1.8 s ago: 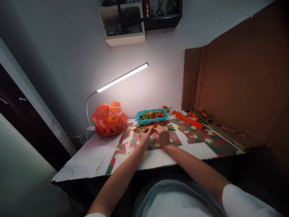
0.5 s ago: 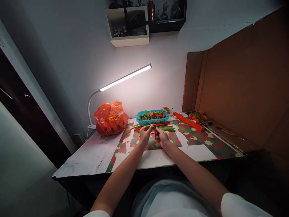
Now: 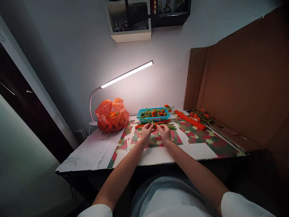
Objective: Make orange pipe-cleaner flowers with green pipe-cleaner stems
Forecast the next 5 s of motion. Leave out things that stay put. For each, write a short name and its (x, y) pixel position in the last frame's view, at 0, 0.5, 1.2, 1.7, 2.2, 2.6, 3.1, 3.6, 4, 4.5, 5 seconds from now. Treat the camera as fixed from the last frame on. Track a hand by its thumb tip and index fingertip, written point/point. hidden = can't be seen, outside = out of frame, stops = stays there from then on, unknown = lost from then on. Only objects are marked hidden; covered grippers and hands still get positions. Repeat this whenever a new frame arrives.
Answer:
right hand: (157, 125)/(158, 127) (157, 124)/(159, 125) (154, 128)/(155, 130) (152, 130)/(154, 131) (155, 129)/(160, 133) (156, 128)/(161, 133) (156, 129)/(156, 129) (157, 125)/(156, 128) (155, 129)/(154, 127) (155, 125)/(156, 130) (154, 127)/(157, 131)

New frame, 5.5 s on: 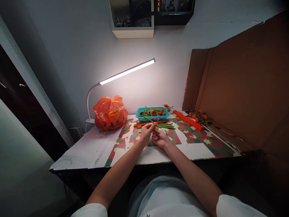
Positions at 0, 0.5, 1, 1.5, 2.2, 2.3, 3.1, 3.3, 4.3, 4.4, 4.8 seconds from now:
right hand: (153, 124)/(156, 131) (158, 125)/(158, 124) (158, 125)/(160, 128) (159, 124)/(163, 130) (161, 126)/(161, 129) (161, 126)/(161, 129) (157, 128)/(157, 130) (158, 128)/(158, 129) (158, 128)/(157, 127) (158, 128)/(156, 128) (158, 127)/(158, 129)

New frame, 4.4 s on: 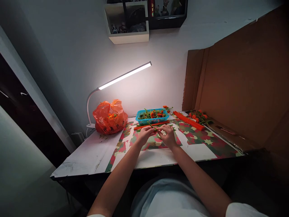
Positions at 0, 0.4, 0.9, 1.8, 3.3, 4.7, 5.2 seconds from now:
orange pipe-cleaner flower with green stem: (156, 130) (157, 129) (157, 127) (157, 129) (158, 129) (156, 113) (153, 111)
left hand: (155, 128)/(155, 130) (157, 129)/(156, 129) (157, 128)/(157, 129) (157, 130)/(157, 130) (158, 129)/(157, 130) (157, 112)/(157, 114) (153, 111)/(154, 113)
right hand: (158, 130)/(156, 131) (158, 129)/(158, 132) (158, 127)/(159, 132) (159, 129)/(158, 131) (159, 129)/(160, 130) (158, 113)/(157, 113) (155, 112)/(154, 111)

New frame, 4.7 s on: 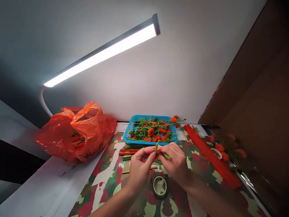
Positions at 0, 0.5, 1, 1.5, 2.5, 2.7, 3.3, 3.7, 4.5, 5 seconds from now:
orange pipe-cleaner flower with green stem: (157, 151) (150, 154) (163, 168) (158, 168) (157, 176) (155, 173) (154, 172) (156, 178) (155, 174) (155, 180)
left hand: (158, 152)/(157, 150) (150, 156)/(151, 155) (166, 171)/(166, 165) (157, 168)/(159, 163) (152, 179)/(160, 174) (153, 172)/(156, 168) (154, 171)/(155, 168) (153, 177)/(160, 174) (154, 172)/(156, 169) (157, 172)/(163, 175)
right hand: (161, 150)/(157, 153) (154, 155)/(151, 158) (169, 172)/(165, 175) (160, 171)/(160, 172) (157, 179)/(156, 177) (156, 176)/(155, 176) (157, 176)/(154, 179) (156, 179)/(156, 183) (154, 180)/(155, 184) (159, 172)/(157, 162)

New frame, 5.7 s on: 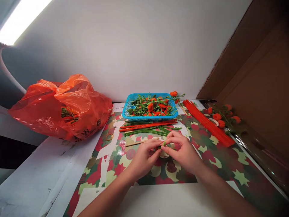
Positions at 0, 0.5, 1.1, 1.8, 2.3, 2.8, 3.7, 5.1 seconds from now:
left hand: (163, 149)/(169, 144) (159, 144)/(157, 141) (161, 147)/(157, 144) (159, 147)/(160, 149) (158, 148)/(161, 153) (161, 142)/(156, 142) (163, 147)/(161, 149) (158, 148)/(161, 145)
right hand: (163, 145)/(162, 149) (165, 141)/(164, 143) (173, 139)/(166, 151) (163, 147)/(164, 154) (163, 146)/(168, 153) (160, 145)/(159, 147) (161, 147)/(167, 152) (164, 145)/(165, 147)

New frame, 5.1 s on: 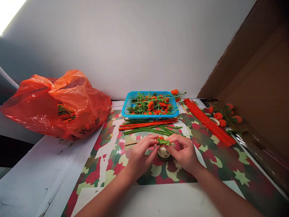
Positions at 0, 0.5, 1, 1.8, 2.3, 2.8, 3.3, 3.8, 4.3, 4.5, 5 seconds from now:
left hand: (158, 147)/(161, 145) (162, 146)/(161, 143) (160, 144)/(159, 146) (161, 142)/(160, 149) (158, 141)/(156, 146) (158, 141)/(156, 147) (159, 143)/(156, 152) (160, 141)/(155, 148) (160, 142)/(155, 150) (159, 141)/(157, 149) (157, 146)/(159, 152)
right hand: (164, 144)/(165, 146) (162, 146)/(164, 147) (162, 145)/(165, 150) (163, 149)/(165, 155) (161, 144)/(163, 151) (163, 143)/(164, 149) (162, 143)/(163, 147) (163, 142)/(163, 142) (163, 144)/(160, 147) stops

